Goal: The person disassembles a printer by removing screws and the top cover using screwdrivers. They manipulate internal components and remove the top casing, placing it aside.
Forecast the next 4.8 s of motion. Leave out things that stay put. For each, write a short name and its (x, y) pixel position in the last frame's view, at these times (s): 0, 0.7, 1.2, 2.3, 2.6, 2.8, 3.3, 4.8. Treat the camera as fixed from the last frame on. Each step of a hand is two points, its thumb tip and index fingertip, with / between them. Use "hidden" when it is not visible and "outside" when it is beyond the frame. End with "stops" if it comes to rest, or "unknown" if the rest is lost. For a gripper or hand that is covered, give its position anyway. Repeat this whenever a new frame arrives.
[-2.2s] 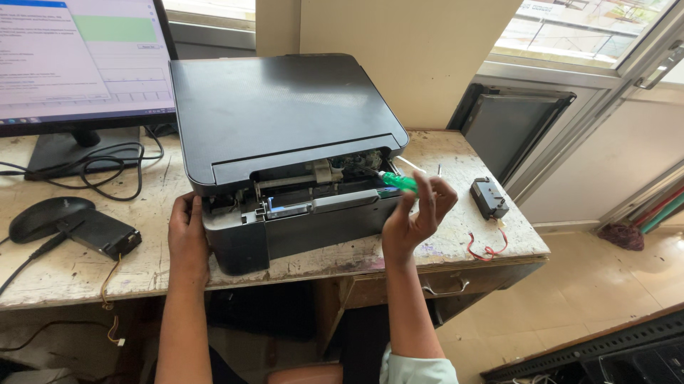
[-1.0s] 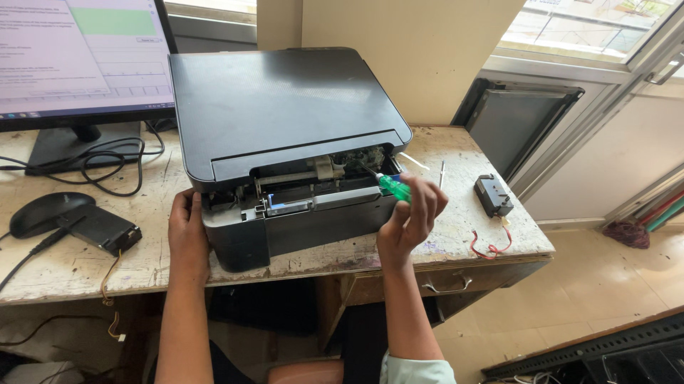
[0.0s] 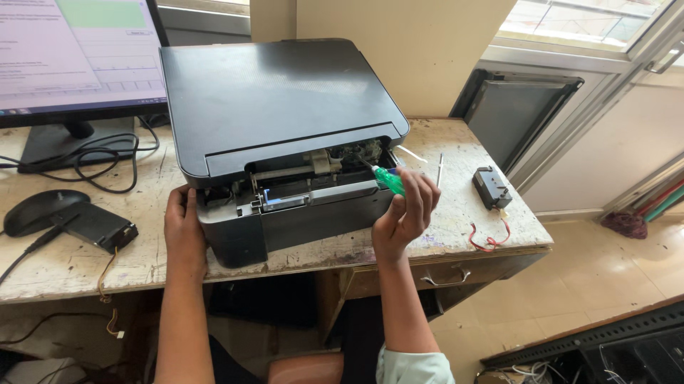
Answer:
short screwdriver with thick green handle: (385, 177) (397, 170) (395, 171) (391, 170) (387, 173) (385, 179) (398, 177) (442, 234)
left hand: (192, 187)/(202, 184) (193, 188)/(202, 184) (192, 187)/(202, 184) (195, 188)/(205, 184) (196, 186)/(204, 182) (195, 186)/(204, 182) (196, 185)/(205, 183) (389, 219)/(384, 203)
right hand: (396, 190)/(402, 174) (410, 179)/(423, 164) (397, 175)/(413, 167) (400, 183)/(409, 167) (393, 192)/(406, 166) (390, 187)/(400, 167) (407, 192)/(420, 176) (485, 250)/(493, 240)

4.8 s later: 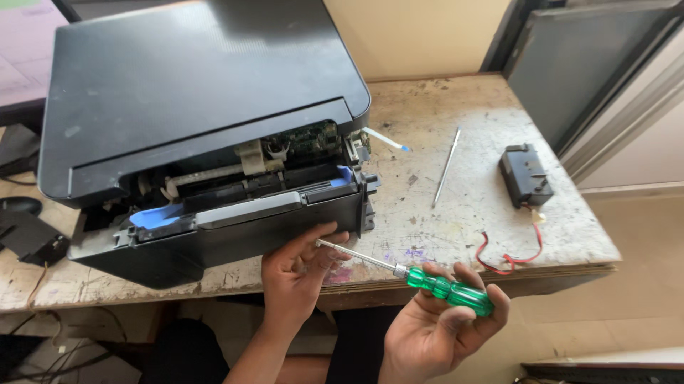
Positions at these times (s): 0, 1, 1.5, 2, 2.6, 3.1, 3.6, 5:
black printer: (212, 139) (212, 139) (212, 139) (212, 139) (212, 139) (207, 139) (200, 143) (184, 146)
short screwdriver with thick green handle: (411, 275) (422, 286) (509, 282) (386, 118) (382, 123) (379, 125) (401, 127) (408, 314)
small metal screw: (318, 242) (335, 251) hidden hidden hidden (324, 252) hidden (335, 269)
left hand: (337, 250)/(334, 224) (329, 258)/(340, 235) (331, 263)/(339, 244) (320, 263)/(332, 246) (323, 266)/(333, 245) (323, 262)/(330, 243) (321, 262)/(327, 247) (333, 280)/(341, 264)
right hand: (471, 313)/(493, 289) (478, 326)/(485, 299) (568, 293)/(550, 275) (358, 139)/(366, 114) (359, 138)/(356, 112) (350, 134)/(353, 108) (367, 137)/(377, 110) (490, 364)/(464, 308)

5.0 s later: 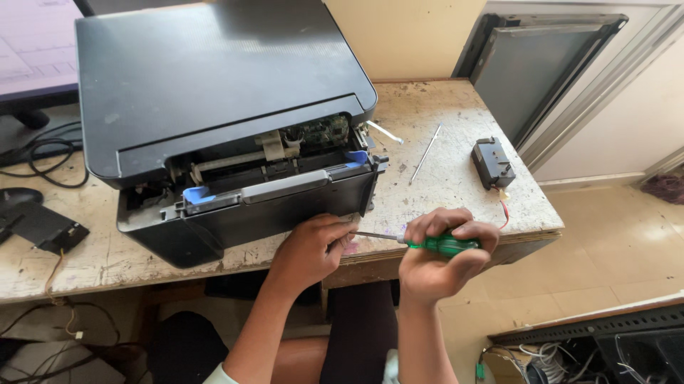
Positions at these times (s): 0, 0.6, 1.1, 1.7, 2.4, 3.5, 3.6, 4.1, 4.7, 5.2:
short screwdriver with thick green handle: (422, 243) (398, 288) (396, 282) (380, 269) (375, 264) (356, 233) (354, 226) (343, 203) (342, 201) (349, 222)
small metal screw: (352, 231) (344, 231) (348, 209) (337, 198) (336, 196) hidden hidden hidden hidden hidden
left hand: (350, 239)/(356, 227) (345, 237)/(354, 220) (341, 230)/(338, 214) (340, 229)/(336, 226) stops
right hand: (482, 262)/(460, 236) (405, 317)/(430, 317) (396, 312)/(422, 321) (379, 299)/(402, 309) (371, 292)/(392, 304) (357, 260)/(363, 268) (353, 254)/(360, 261) (344, 231)/(347, 235) (342, 228)/(347, 231) (353, 252)/(354, 257)

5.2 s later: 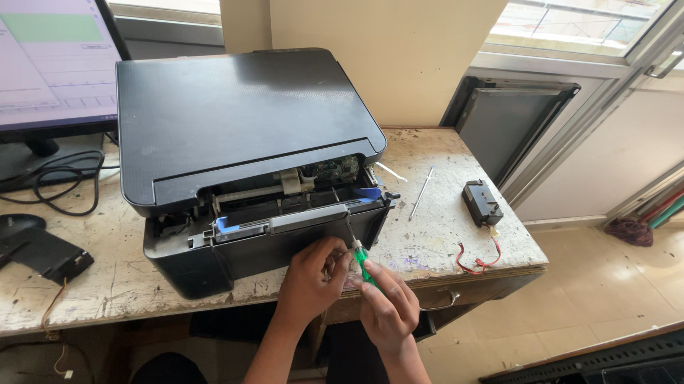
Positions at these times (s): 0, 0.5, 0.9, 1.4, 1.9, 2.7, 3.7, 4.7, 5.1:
short screwdriver with thick green handle: (359, 252) (369, 280) (376, 295) (385, 311) (388, 310) (426, 220) stops
wooden desk drawer: (425, 298) (425, 298) (425, 298) (425, 298) (425, 298) (418, 298) (450, 350) stops
small metal screw: hidden hidden (347, 226) (354, 246) (351, 254) (352, 249) (355, 250) (358, 257) hidden
left hand: (351, 257)/(345, 253) (350, 259)/(346, 257) (350, 260)/(346, 257) (355, 263)/(349, 239) (352, 260)/(354, 247) (354, 255)/(350, 248) (357, 251)/(352, 249) (361, 256)/(356, 254) (356, 259)/(353, 255)
right hand: (365, 279)/(368, 283) (368, 308)/(381, 316) (373, 325)/(390, 337) (385, 342)/(403, 354) (393, 342)/(413, 346) (405, 309)/(416, 304) (481, 312)/(485, 296) (458, 333)/(449, 325) outside/(406, 379)

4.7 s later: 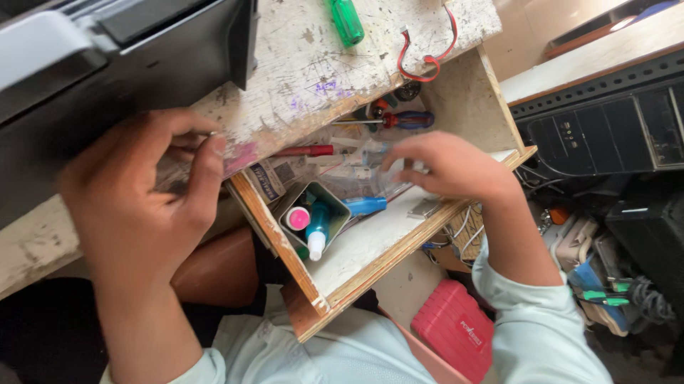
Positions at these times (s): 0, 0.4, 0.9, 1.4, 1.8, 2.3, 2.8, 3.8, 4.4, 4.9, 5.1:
long screwdriver with slim green handle: hidden (334, 243) (376, 232) (486, 182) (455, 102) (395, 114) (374, 157) (369, 174) (409, 169) (234, 174) (273, 143)
wooden desk drawer: (379, 197) (379, 197) (379, 197) (397, 205) (368, 172) stops
small metal screw: (213, 133) hidden hidden hidden hidden hidden (208, 161) (232, 164) hidden hidden hidden
left hand: (217, 129)/(205, 127) (213, 134)/(202, 128) (219, 156)/(210, 142) (227, 165)/(219, 141) (236, 170)/(226, 149) (236, 170)/(229, 144) (239, 173)/(234, 151) (240, 174)/(238, 151) (237, 173)/(236, 149) (237, 188)/(241, 166) (238, 189)/(240, 168)
right hand: (400, 178)/(388, 170) (352, 245)/(342, 232) (376, 260)/(372, 210) (558, 175)/(494, 163) (533, 107)/(482, 91) (468, 118)/(447, 116) (421, 176)/(418, 156) (410, 195)/(405, 176) (395, 183)/(397, 178) (263, 183)/(259, 166) (265, 186)/(259, 171)

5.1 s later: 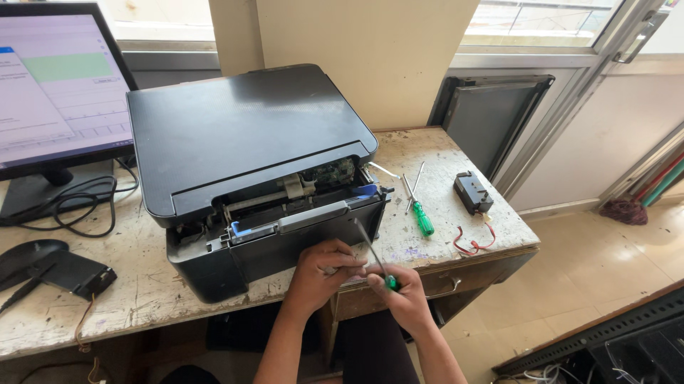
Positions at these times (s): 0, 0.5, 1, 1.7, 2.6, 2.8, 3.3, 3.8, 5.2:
long screwdriver with slim green handle: (377, 259) (408, 246) (407, 298) (416, 299) (426, 303) (427, 302) (427, 300) (409, 279) (402, 248)
small metal screw: hidden hidden (353, 243) (355, 253) (361, 259) (360, 258) (359, 253) hidden hidden
left hand: (360, 271)/(364, 259) (356, 261)/(360, 251) (353, 255)/(355, 246) (351, 256)/(359, 248) (355, 261)/(362, 254) (356, 260)/(362, 253) (354, 258)/(361, 250) (357, 265)/(360, 258) (348, 259)/(352, 257)
right hand: (371, 278)/(368, 274) (415, 276)/(408, 274) (430, 326)/(428, 312) (446, 326)/(442, 307) (454, 332)/(450, 315) (457, 330)/(452, 311) (457, 329)/(454, 314) (400, 282)/(408, 281) (356, 272)/(349, 263)

